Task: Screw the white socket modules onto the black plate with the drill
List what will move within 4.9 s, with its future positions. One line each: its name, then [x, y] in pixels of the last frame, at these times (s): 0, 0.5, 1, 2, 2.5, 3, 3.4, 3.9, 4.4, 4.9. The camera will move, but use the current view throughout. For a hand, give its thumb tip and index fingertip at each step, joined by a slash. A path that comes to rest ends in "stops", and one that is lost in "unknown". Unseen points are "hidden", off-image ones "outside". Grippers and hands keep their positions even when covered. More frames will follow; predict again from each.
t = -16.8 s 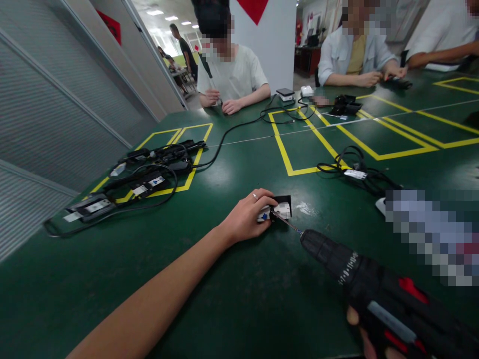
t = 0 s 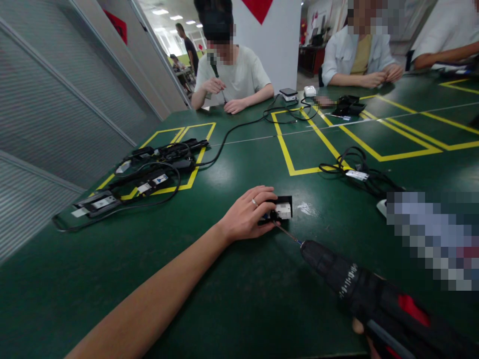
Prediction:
black and red cordless drill: hidden hidden [395, 297] [318, 268] stops
black plate with white socket modules: [278, 209] [278, 210] [277, 210] [273, 211] [270, 207] stops
small black part: hidden hidden [259, 214] [255, 216] [242, 199] [194, 219] [192, 218] [195, 224] [195, 223] [199, 223]
left hand: [276, 224]/[277, 210] [276, 227]/[276, 210] [275, 221]/[272, 205] [272, 223]/[271, 206] [248, 209]/[248, 192] [190, 225]/[204, 214] [188, 222]/[205, 212] [193, 232]/[203, 218] [194, 229]/[198, 216] [260, 236]/[263, 197]

